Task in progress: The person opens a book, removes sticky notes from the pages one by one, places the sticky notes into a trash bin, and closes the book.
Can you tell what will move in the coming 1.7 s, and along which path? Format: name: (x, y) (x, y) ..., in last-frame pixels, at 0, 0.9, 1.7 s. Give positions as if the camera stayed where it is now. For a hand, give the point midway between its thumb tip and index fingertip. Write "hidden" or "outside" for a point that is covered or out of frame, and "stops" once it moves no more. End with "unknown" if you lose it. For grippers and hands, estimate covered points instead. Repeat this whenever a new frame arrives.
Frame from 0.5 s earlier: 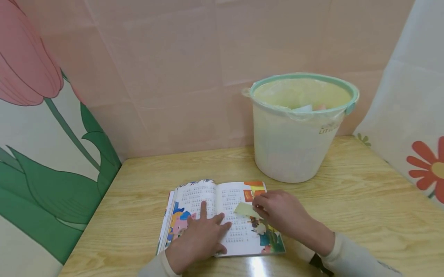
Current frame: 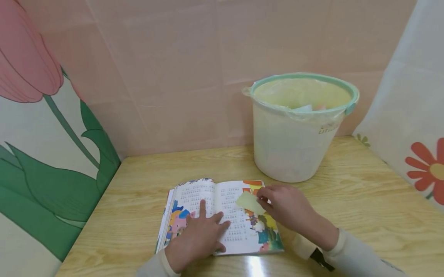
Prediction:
yellow square sticky note: (250, 203) (257, 188) (269, 105)
right hand: (270, 201) (277, 191) (298, 107)

